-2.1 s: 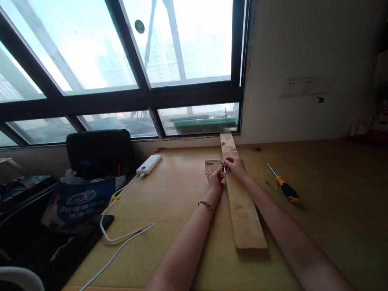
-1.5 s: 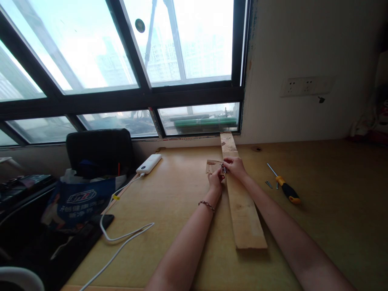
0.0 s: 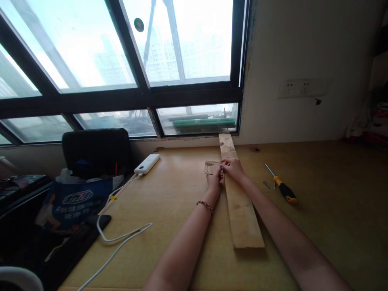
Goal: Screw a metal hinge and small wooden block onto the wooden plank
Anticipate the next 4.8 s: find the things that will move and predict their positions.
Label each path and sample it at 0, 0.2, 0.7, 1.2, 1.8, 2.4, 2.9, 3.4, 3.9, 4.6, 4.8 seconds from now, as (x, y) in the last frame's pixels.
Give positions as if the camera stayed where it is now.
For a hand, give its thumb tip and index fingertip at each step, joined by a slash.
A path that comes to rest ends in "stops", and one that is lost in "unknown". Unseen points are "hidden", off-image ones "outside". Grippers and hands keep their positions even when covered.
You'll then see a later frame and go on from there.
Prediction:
small metal screw: (267, 184) hidden hidden hidden (259, 178) (226, 163) stops
right hand: (223, 165)/(221, 162) (242, 162)/(240, 158) (269, 182)/(268, 181) (270, 182)/(268, 182) (259, 177)/(258, 180) (226, 162)/(228, 161) stops

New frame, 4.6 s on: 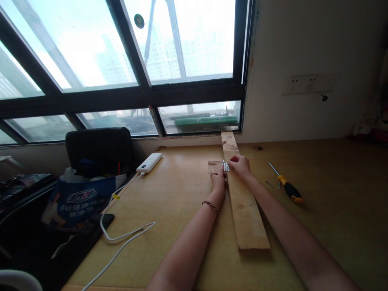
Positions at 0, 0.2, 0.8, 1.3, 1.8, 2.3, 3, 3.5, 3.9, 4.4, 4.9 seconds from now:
yellow and black screwdriver: (287, 186) (287, 186) (287, 186) (287, 186) (287, 186) (287, 186) (287, 186) (287, 186) (287, 186) (287, 182) (288, 174)
left hand: (224, 166)/(223, 167) (222, 166)/(224, 167) (225, 168)/(224, 167) (225, 167)/(225, 168) (225, 167)/(225, 168) (217, 167)/(219, 167) (213, 165)/(217, 164) unknown
right hand: (230, 161)/(230, 162) (229, 162)/(229, 162) (228, 161)/(230, 163) (228, 162)/(227, 162) (228, 162)/(228, 162) (228, 162)/(228, 162) (228, 162)/(228, 163) (228, 163)/(228, 163) (233, 161)/(233, 161) (284, 183)/(286, 177) (286, 176)/(283, 175)

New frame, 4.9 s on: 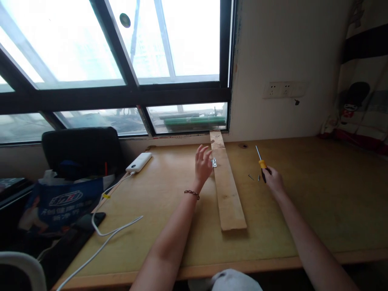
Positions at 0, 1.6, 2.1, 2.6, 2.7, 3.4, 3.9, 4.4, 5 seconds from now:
yellow and black screwdriver: (264, 168) (195, 154) (187, 150) (185, 140) (185, 150) (192, 168) (190, 166) (189, 165) (186, 163)
left hand: (211, 160)/(214, 152) (204, 142)/(204, 140) (198, 140)/(197, 137) (193, 147)/(191, 149) (195, 154)/(194, 155) (199, 168)/(197, 168) (198, 167)/(195, 167) (198, 165)/(194, 166) (195, 164)/(192, 164)

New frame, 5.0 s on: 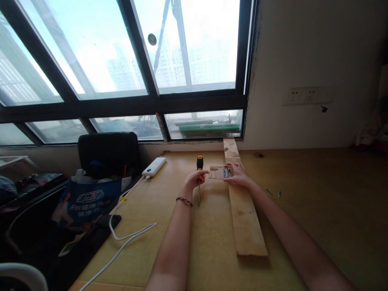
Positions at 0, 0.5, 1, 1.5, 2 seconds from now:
yellow and black screwdriver: (199, 171) (189, 145) (207, 149) (210, 150) (214, 150)
left hand: (208, 172)/(206, 173) (196, 136)/(196, 148) (215, 144)/(212, 150) (219, 146)/(215, 152) (224, 149)/(219, 152)

